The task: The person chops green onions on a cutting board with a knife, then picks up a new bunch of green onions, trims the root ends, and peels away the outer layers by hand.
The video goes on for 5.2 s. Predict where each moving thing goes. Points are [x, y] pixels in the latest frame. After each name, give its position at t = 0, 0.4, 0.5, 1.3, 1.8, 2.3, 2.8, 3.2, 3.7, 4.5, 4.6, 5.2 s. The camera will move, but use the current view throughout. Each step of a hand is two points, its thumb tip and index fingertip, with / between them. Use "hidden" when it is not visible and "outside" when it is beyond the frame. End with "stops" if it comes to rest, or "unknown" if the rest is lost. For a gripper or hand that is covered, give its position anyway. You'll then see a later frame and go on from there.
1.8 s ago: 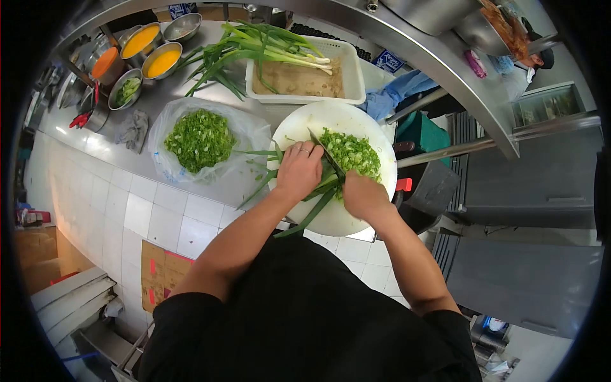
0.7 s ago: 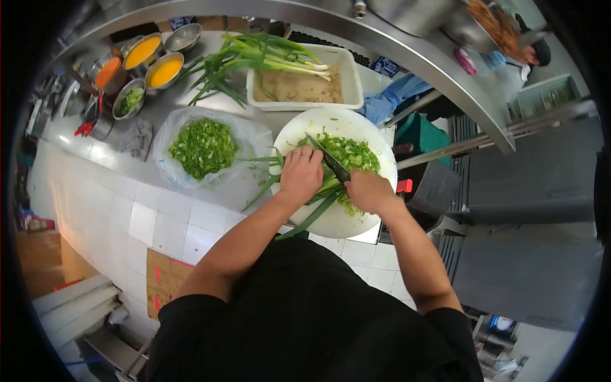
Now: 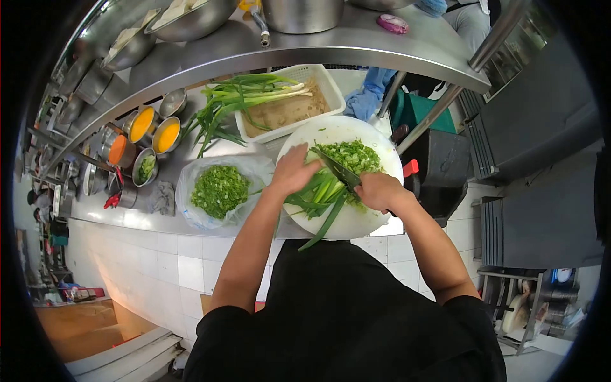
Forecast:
kitchen knife: [338, 170] [341, 171] [341, 169] [339, 169] [339, 174] [334, 173] [338, 183] [333, 176] [336, 179] [333, 179] [330, 170] [338, 176]
bunch of green onion stalks: [313, 193] [311, 181] [309, 179] [305, 188] [302, 191] [303, 190] [302, 191] [302, 190] stops
left hand: [324, 167]/[302, 143] [318, 192]/[313, 166] [315, 185]/[315, 165] [320, 170]/[317, 160] [324, 177]/[322, 172] [324, 177]/[322, 169] [324, 177]/[321, 169] [321, 176]/[320, 170] [322, 176]/[320, 170] [322, 176]/[319, 170] [322, 176]/[319, 170] [325, 169]/[322, 164]
right hand: [359, 189]/[368, 192] [360, 189]/[370, 191] [361, 189]/[371, 191] [362, 198]/[365, 186] [368, 200]/[369, 194] [359, 195]/[360, 189] [363, 207]/[364, 200] [353, 198]/[354, 192] [364, 206]/[364, 199] [355, 202]/[355, 196] [355, 195]/[354, 189] [364, 200]/[366, 194]

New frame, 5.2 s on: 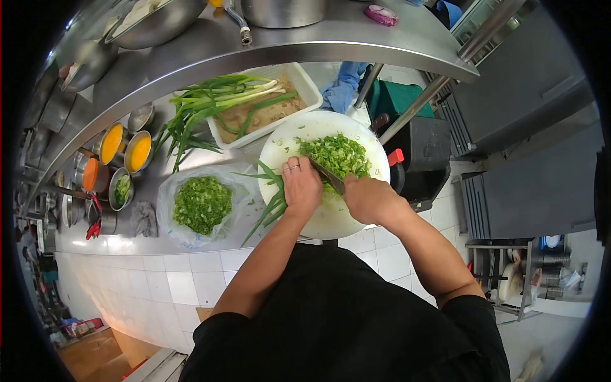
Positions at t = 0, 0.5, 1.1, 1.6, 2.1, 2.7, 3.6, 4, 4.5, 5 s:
kitchen knife: [327, 176] [315, 167] [321, 175] [320, 173] [319, 177] [321, 181] [321, 166] [321, 175] [318, 174] [314, 169]
right hand: [358, 198]/[357, 191] [344, 195]/[344, 187] [348, 197]/[349, 192] [351, 191]/[350, 184] [345, 198]/[345, 192] [344, 201]/[344, 195] [348, 191]/[349, 187] [351, 206]/[350, 199] [347, 205]/[348, 197] [343, 191]/[344, 187]

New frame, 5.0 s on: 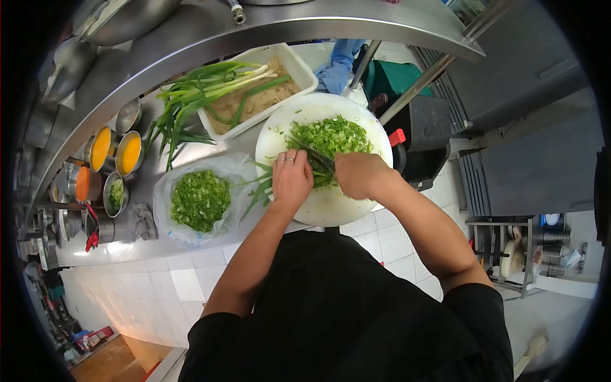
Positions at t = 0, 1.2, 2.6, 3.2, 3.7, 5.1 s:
left hand: [304, 164]/[304, 160] [319, 175]/[302, 150] [307, 177]/[304, 172] [307, 178]/[304, 173] [306, 175]/[303, 170] [307, 171]/[307, 166]

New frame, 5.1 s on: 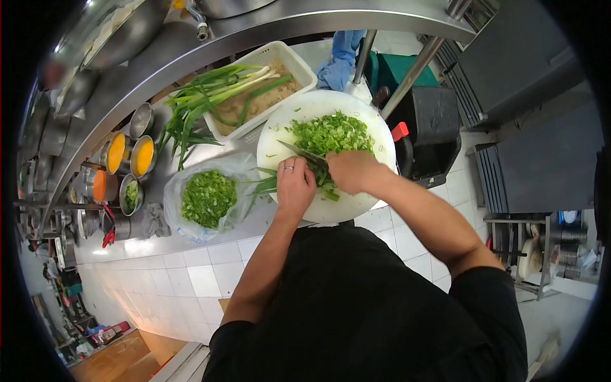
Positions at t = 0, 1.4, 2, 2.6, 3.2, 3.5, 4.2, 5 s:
left hand: [305, 168]/[304, 163] [301, 165]/[301, 162] [302, 170]/[300, 163] [301, 168]/[298, 165] [330, 182]/[311, 162] [318, 175]/[301, 155] [315, 181]/[305, 161] [319, 176]/[308, 160]

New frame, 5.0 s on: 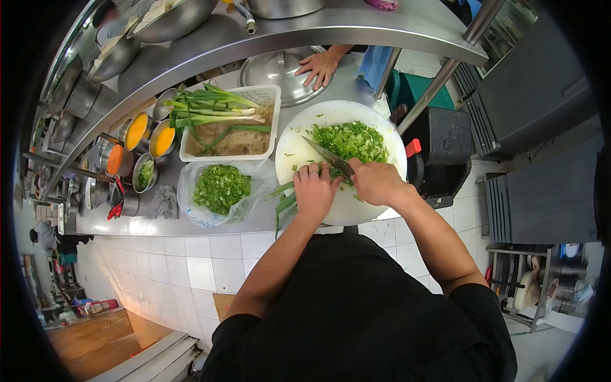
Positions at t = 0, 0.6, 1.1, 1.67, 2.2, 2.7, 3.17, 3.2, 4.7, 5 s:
kitchen knife: [329, 158] [329, 156] [331, 156] [327, 159] [319, 161] [317, 161] [322, 159] [326, 155] [315, 160] [315, 160]
left hand: [333, 179]/[324, 163] [330, 179]/[321, 158] [325, 174]/[320, 166] [321, 174]/[321, 171] stops

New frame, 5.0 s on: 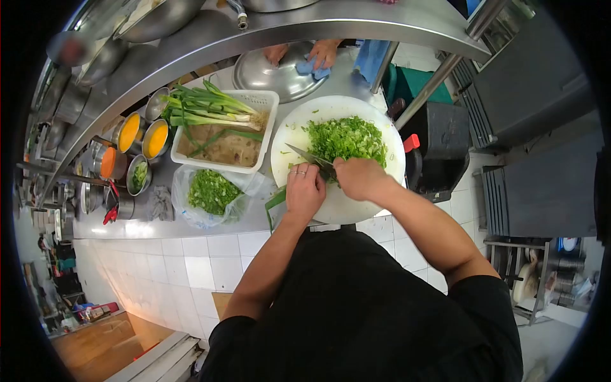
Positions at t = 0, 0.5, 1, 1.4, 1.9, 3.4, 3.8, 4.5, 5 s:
kitchen knife: [312, 158] [319, 157] [310, 158] [309, 162] [312, 161] [327, 160] stops
bunch of green onion stalks: [296, 186] [297, 184] [298, 189] [298, 190] [298, 190] [309, 183] [308, 181] [302, 178] [301, 174]
left hand: [317, 175]/[316, 172] [317, 172]/[315, 168] [314, 182]/[314, 174] [314, 184]/[313, 177] [315, 181]/[314, 178] [299, 163]/[297, 157] [306, 152]/[301, 153] [286, 176]/[278, 176] [289, 164]/[285, 162]
right hand: [349, 177]/[347, 171] [356, 179]/[352, 170] [346, 172]/[344, 168] [347, 180]/[346, 176] [348, 173]/[345, 168] [350, 176]/[360, 181] stops

